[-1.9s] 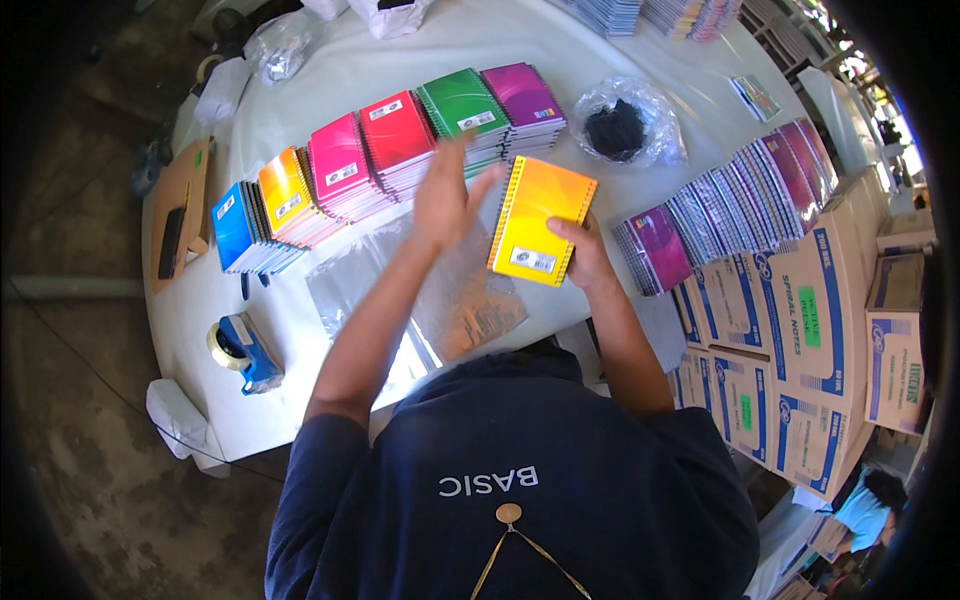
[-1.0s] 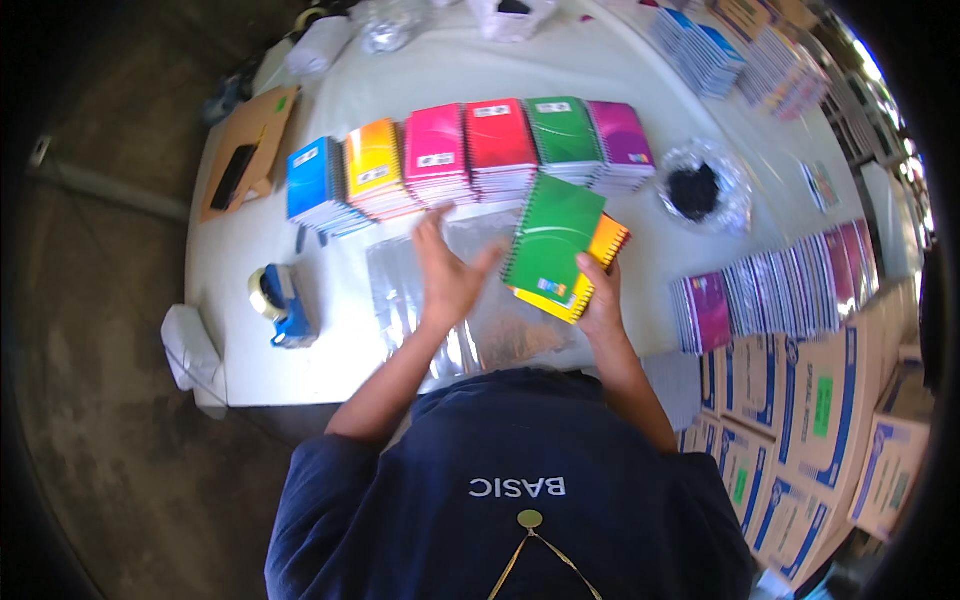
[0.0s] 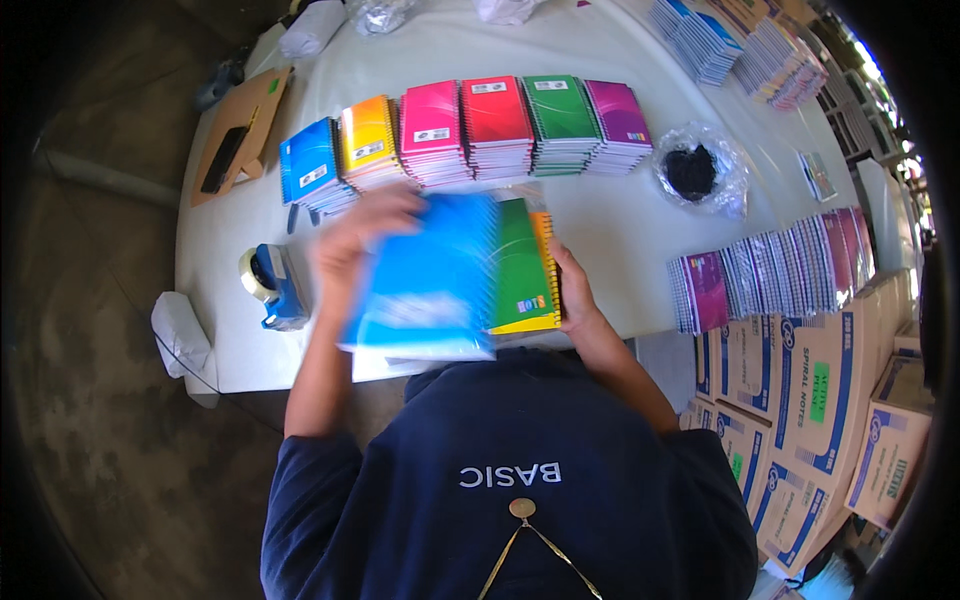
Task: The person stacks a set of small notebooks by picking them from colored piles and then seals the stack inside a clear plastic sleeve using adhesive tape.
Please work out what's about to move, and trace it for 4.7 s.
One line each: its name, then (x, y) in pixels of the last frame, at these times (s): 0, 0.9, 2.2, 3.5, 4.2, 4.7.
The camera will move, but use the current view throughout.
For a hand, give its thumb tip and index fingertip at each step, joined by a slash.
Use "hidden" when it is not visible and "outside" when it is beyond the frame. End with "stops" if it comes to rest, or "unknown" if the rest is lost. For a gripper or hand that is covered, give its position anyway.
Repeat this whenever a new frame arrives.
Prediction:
stack of small spiral notebooks: (522, 270) (486, 277) (457, 268) stops
blue spiral notebook: (425, 274) hidden (456, 267) stops
left hand: (387, 227)/(401, 212) (481, 303)/(460, 262) (428, 277)/(406, 254) (404, 283)/(369, 271) (451, 315)/(493, 335) (444, 330)/(466, 335)
right hand: (548, 248)/(515, 242) (482, 306)/(491, 252) (490, 258)/(500, 231) (545, 238)/(553, 225) (542, 294)/(520, 292) (552, 296)/(531, 297)

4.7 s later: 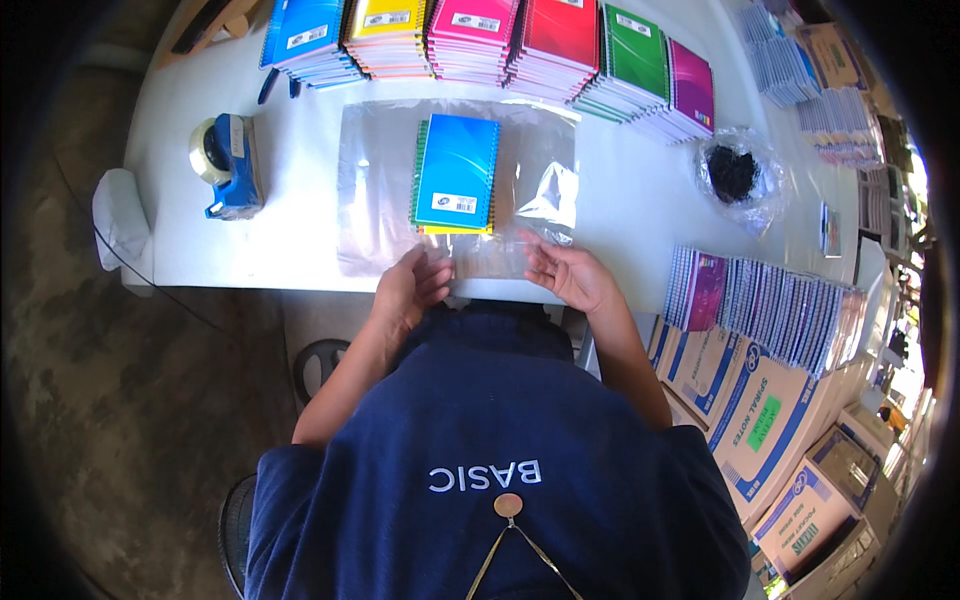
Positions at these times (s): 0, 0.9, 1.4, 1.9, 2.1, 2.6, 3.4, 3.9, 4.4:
stack of small spiral notebooks: (456, 174) (456, 174) (460, 176) (458, 183) (458, 183) (463, 181) (451, 186) (460, 178) (451, 149)
clear plastic sleeve: (456, 189) (460, 188) (460, 193) (457, 197) (458, 196) (457, 196) (450, 201) (461, 183) (450, 160)
left hand: (417, 246)/(440, 256) (427, 212)/(421, 210) (466, 228)/(461, 199) (431, 207)/(440, 149) (451, 305)/(470, 262) (209, 178)/(221, 191) (454, 165)/(435, 172) (429, 168)/(410, 134) (429, 161)/(405, 122)
right hand: (551, 242)/(527, 235) (505, 168)/(506, 176) (467, 198)/(474, 209) (456, 201)/(470, 206) (452, 204)/(472, 209) (474, 204)/(471, 194) (464, 204)/(460, 125) (469, 184)/(498, 134) (463, 150)/(485, 113)

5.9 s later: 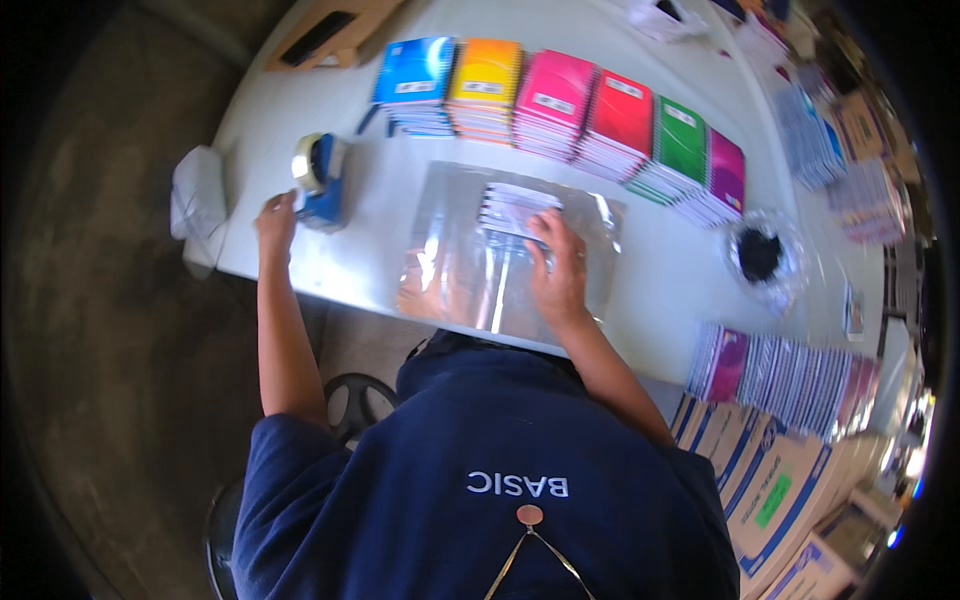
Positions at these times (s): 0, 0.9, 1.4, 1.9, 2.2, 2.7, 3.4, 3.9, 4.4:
left hand: (287, 190)/(282, 196) (521, 232)/(526, 265) (508, 271)/(501, 283) (518, 246)/(489, 185) (508, 241)/(476, 171) (511, 248)/(511, 221) (507, 223)/(517, 208) (301, 179)/(298, 193) (297, 236)/(309, 232)
right hand: (527, 243)/(544, 210) (532, 248)/(550, 213) (516, 244)/(510, 191) (508, 260)/(539, 188) (502, 247)/(541, 171) (525, 207)/(542, 180) (514, 245)/(520, 215) (514, 242)/(527, 210) (517, 242)/(529, 211)

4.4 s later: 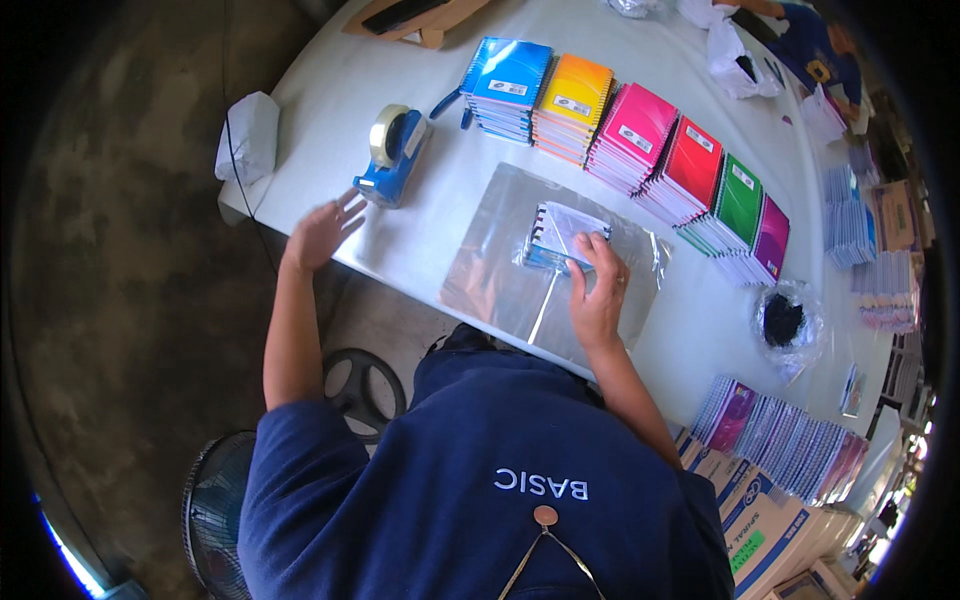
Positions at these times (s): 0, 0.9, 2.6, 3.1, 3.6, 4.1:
stack of small spiral notebooks: (567, 238) (554, 237) (746, 423) stops
stack of small spiral notebooks: hidden hidden (771, 234) (766, 223) (730, 298) (720, 310)
clear plastic sleeve: (567, 238) (554, 237) (746, 423) stops
left hand: (344, 208)/(356, 206) (522, 260)/(508, 274) (750, 254)/(755, 246) (746, 257)/(763, 240) (741, 269)/(724, 257) (719, 222)/(734, 209)
right hand: (570, 261)/(591, 236) (559, 275)/(556, 236) (711, 402)/(730, 391) (759, 244)/(769, 246) (757, 324)/(768, 312) (732, 319)/(729, 298)

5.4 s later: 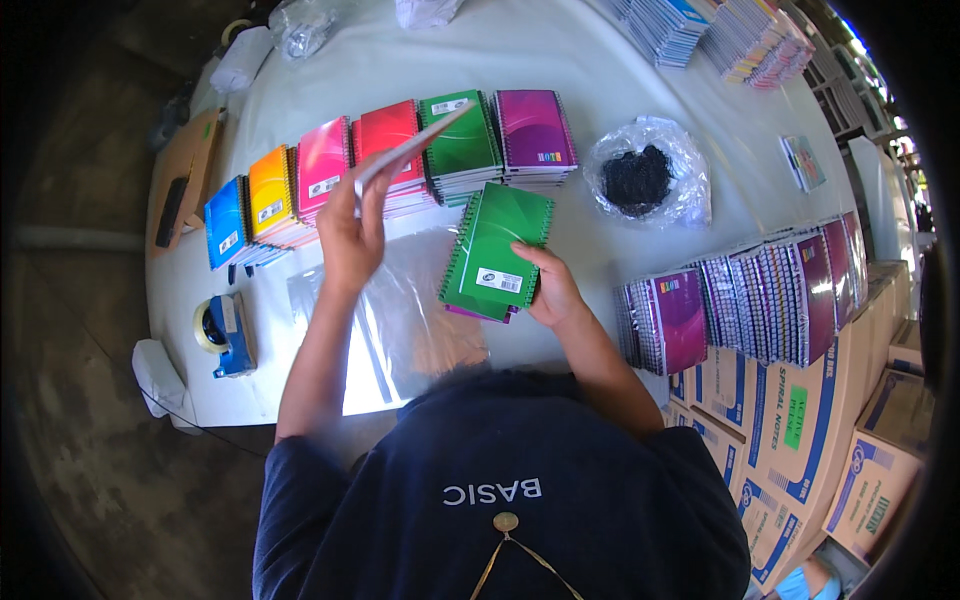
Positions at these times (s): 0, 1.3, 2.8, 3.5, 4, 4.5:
stack of small spiral notebooks: (498, 252) (496, 241) (459, 264) (462, 262) (453, 274) (461, 271)
left hand: (390, 188)/(390, 161) (312, 210)/(316, 201) (336, 264)/(337, 243) (331, 258)/(340, 246) (444, 304)/(426, 256) (347, 260)/(321, 214)
right hand: (520, 243)/(497, 233) (498, 257)/(487, 227) (477, 247)/(466, 235) (484, 246)/(465, 231) (450, 312)/(465, 245) (464, 276)/(459, 246)

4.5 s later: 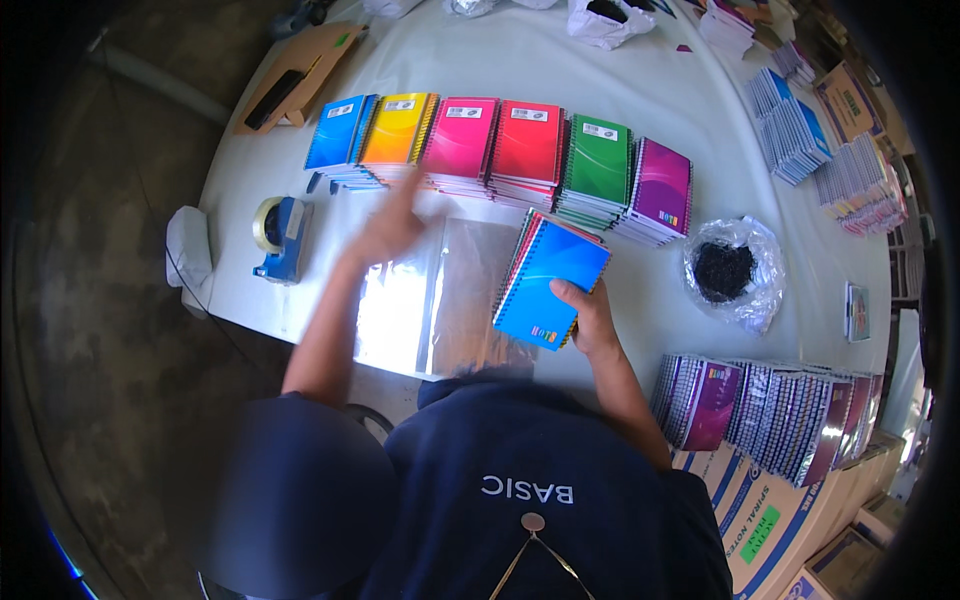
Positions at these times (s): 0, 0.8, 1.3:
stack of small spiral notebooks: (550, 280) (517, 313) (483, 305)
left hand: (445, 223)/(437, 169) (476, 275)/(474, 233) (490, 333)/(466, 284)
right hand: (554, 287)/(555, 257) (538, 302)/(513, 278) (476, 334)/(502, 274)

